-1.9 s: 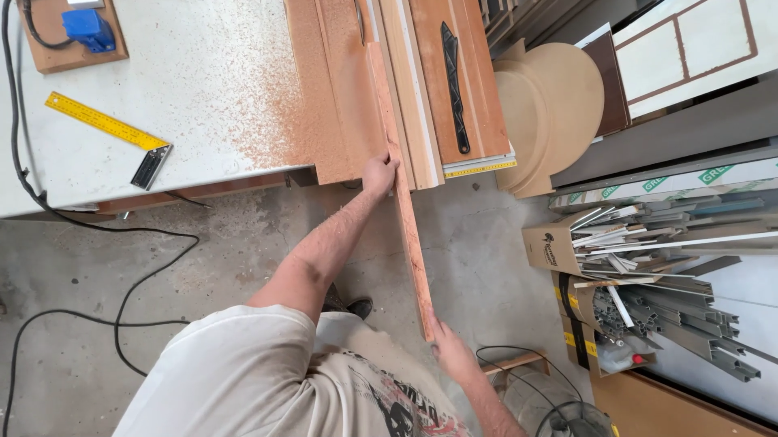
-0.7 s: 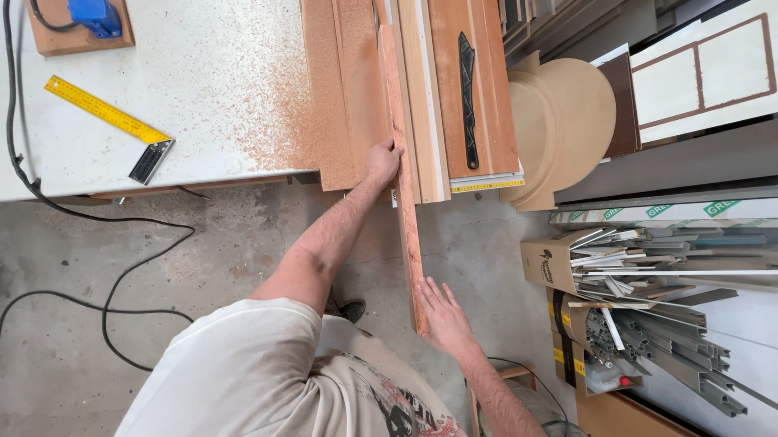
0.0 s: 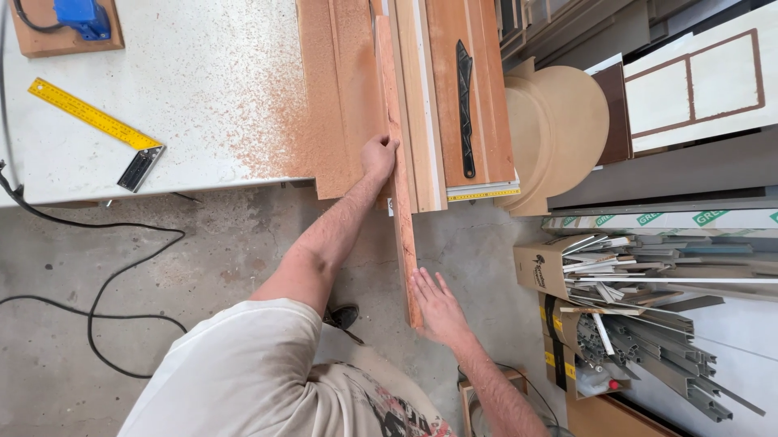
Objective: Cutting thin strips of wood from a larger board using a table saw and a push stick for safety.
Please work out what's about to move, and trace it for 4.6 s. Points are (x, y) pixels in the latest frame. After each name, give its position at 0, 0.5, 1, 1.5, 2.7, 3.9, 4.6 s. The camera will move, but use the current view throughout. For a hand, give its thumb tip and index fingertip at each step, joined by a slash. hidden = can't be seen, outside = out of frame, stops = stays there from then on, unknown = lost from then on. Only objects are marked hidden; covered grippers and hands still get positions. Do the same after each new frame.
long reddish wooden board: (399, 172) (396, 158) (397, 143) (396, 126) (389, 87) (391, 64) (391, 61)
left hand: (396, 142)/(391, 137) (397, 142)/(395, 131) (396, 132)/(392, 127) (400, 132)/(394, 120) (395, 122)/(391, 114) (398, 120)/(395, 108) (402, 202)/(397, 155)
right hand: (419, 331)/(412, 280) (418, 317)/(411, 267) (418, 302)/(410, 253) (418, 285)/(409, 237) (413, 238)/(402, 191) (409, 207)/(402, 159) (406, 200)/(402, 149)

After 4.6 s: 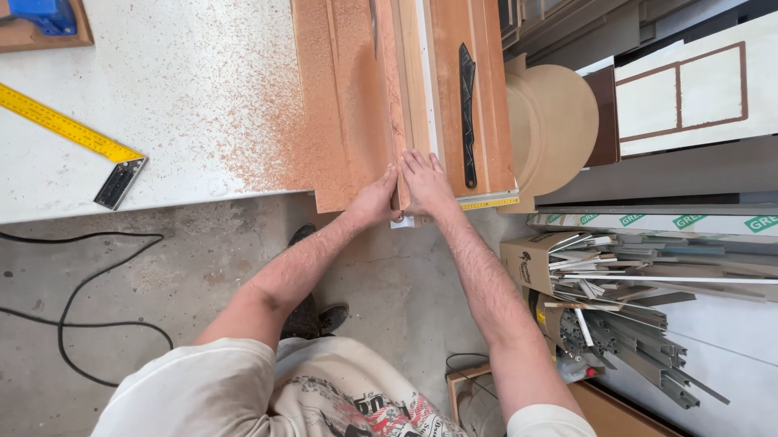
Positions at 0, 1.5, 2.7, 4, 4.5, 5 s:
long reddish wooden board: (390, 67) (382, 47) outside outside outside outside
black plastic push stick: (468, 115) (406, 203) (403, 172) (395, 118) (396, 108) (398, 100)
left hand: (400, 216)/(395, 167) (394, 175)/(386, 127) outside unknown
right hand: (405, 214)/(401, 161) (416, 277)/(418, 249) (408, 264)/(409, 228) (395, 198)/(397, 166) (394, 188)/(398, 157) (394, 178)/(399, 145)

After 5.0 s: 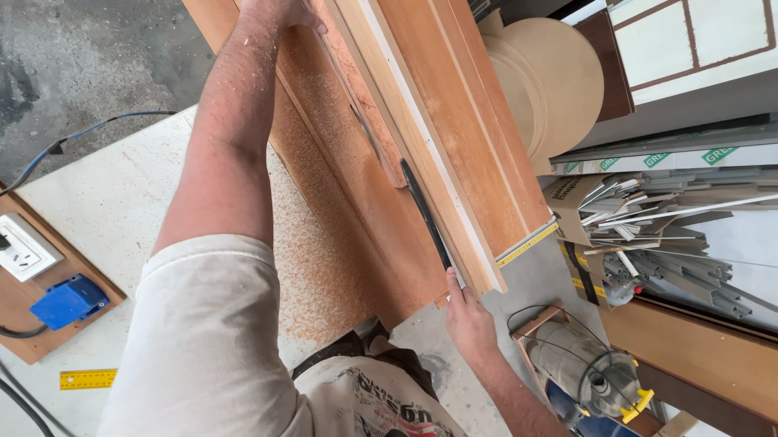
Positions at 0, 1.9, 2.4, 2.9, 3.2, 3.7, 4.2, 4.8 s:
long reddish wooden board: (337, 46) outside outside outside (476, 161) (499, 377) (477, 342) (465, 312)
black plastic push stick: (428, 217) (376, 99) (502, 130) (488, 155) (490, 178) stops
right hand: (455, 299)/(451, 273) (413, 190)/(404, 156) (501, 190)/(508, 183) (500, 200)/(518, 186) (529, 207)/(577, 183) (554, 387)/(559, 362) (493, 391)/(492, 363) (481, 363)/(485, 337)

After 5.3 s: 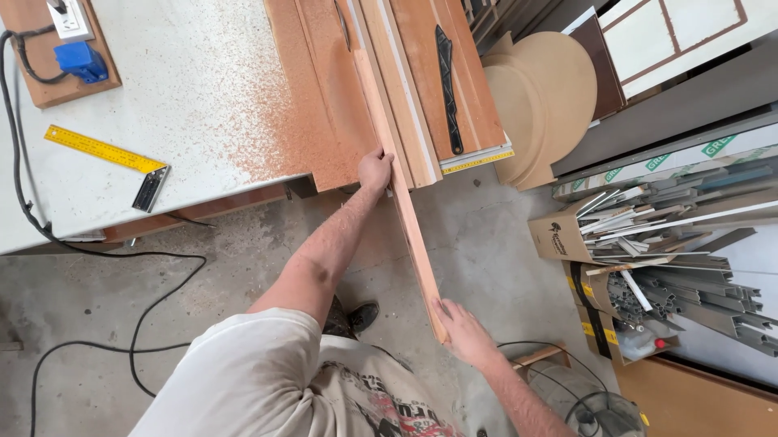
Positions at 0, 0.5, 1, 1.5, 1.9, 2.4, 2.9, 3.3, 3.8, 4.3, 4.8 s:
long reddish wooden board: (402, 194) (398, 182) (396, 166) (394, 154) (392, 141) (388, 127) (385, 117) (382, 107) (379, 96) (375, 85) (371, 59)
left hand: (389, 154)/(389, 144) (386, 143)/(381, 132) (387, 129)/(378, 119) (386, 120)/(377, 115) (386, 114)/(381, 111) (387, 108)/(377, 113) (383, 109)/(379, 110) (383, 112)/(378, 111) (383, 104)/(376, 103) (383, 107)/(376, 104) (379, 112)/(376, 99)
right hand: (448, 339)/(433, 299) (444, 327)/(429, 289) (441, 314)/(426, 272) (440, 303)/(425, 259) (437, 293)/(422, 247) (433, 278)/(418, 233) (431, 267)/(415, 222) (425, 258)/(410, 212) (421, 242)/(406, 197) (418, 226)/(402, 183) (411, 194)/(395, 151)

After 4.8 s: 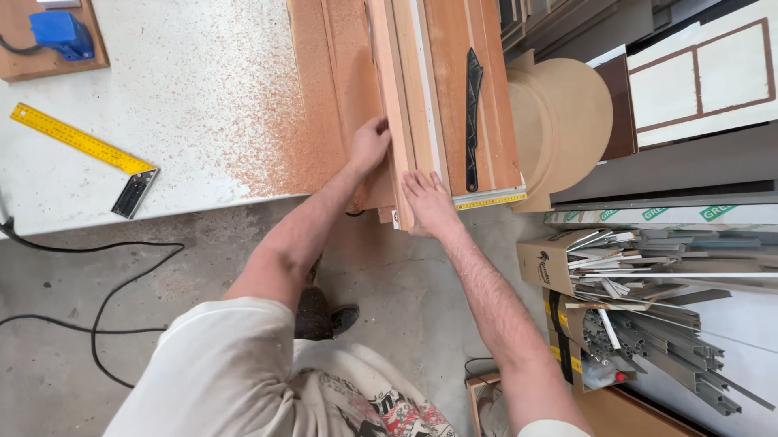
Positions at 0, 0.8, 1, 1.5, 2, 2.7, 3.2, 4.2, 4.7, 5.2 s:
long reddish wooden board: (391, 79) (387, 63) (387, 63) (390, 72) (382, 60) (373, 27) outside outside outside outside
black plastic push stick: (472, 119) (470, 110) (470, 117) (413, 248) (408, 245) (400, 194) (391, 148) (381, 86) (376, 43) outside
left hand: (392, 135)/(389, 119) (398, 207)/(398, 169) (399, 209)/(399, 168) (391, 200)/(394, 163) (390, 189)/(393, 162) (383, 166)/(386, 125) outside unknown
right hand: (414, 230)/(403, 182) (462, 157)/(470, 142) (464, 173)/(477, 164) (429, 323)/(430, 291) (420, 317)/(422, 286) (406, 269)/(410, 233) (391, 225)/(399, 190) (370, 159)/(383, 123) (361, 109)/(373, 80) (356, 22)/outside

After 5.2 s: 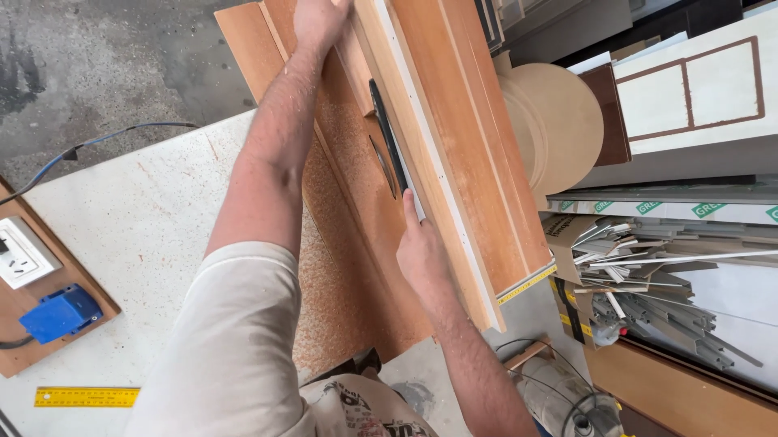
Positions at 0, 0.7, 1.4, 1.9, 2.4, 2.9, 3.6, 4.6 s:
long reddish wooden board: (342, 24) outside (583, 396) (496, 375) (481, 364) (477, 362) (483, 368) (455, 290)
black plastic push stick: (390, 141) (500, 200) (504, 229) stops
left hand: (354, 2)/outside (321, 5)/outside outside/(503, 411) (472, 413)/(466, 394) (476, 336)/(463, 322) (470, 331)/(466, 322) (471, 333)/(470, 324) (437, 257)/(428, 252)
right hand: (412, 233)/(410, 193) (502, 252)/(513, 242) (624, 338)/(664, 351) outside/(529, 420) (485, 398)/(489, 381) outside outside (510, 423)/(495, 393)

